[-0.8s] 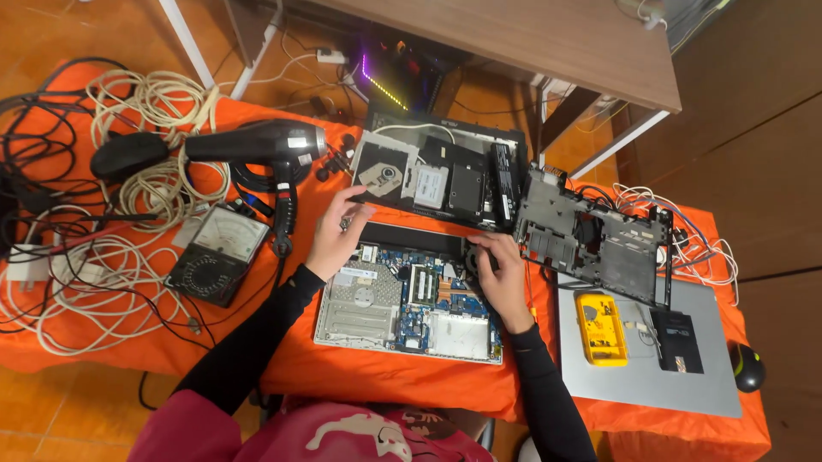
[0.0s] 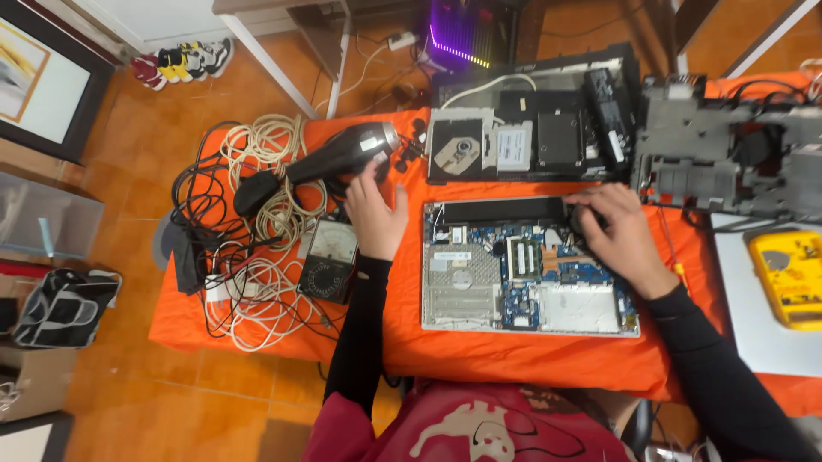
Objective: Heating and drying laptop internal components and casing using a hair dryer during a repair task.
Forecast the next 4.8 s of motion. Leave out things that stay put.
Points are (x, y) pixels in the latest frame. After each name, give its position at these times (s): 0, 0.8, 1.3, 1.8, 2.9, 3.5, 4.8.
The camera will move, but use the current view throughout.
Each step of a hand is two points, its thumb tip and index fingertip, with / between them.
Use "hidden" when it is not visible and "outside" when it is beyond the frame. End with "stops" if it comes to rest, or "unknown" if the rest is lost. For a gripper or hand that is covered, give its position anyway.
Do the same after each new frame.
black hair dryer: (347, 151) (349, 144) (345, 132) (443, 169) (759, 328) (795, 350) outside
left hand: (400, 187)/(375, 162) (385, 181)/(352, 169) (381, 176)/(349, 159) (479, 243)/(431, 213) (456, 274)/(433, 246) (460, 271)/(438, 244) (456, 278)/(436, 250)
right hand: (583, 208)/(569, 199) (584, 209)/(570, 198) (581, 211)/(569, 200) (535, 279)/(534, 226) (690, 340)/(687, 336) (721, 355)/(731, 345) (792, 386)/(798, 390)

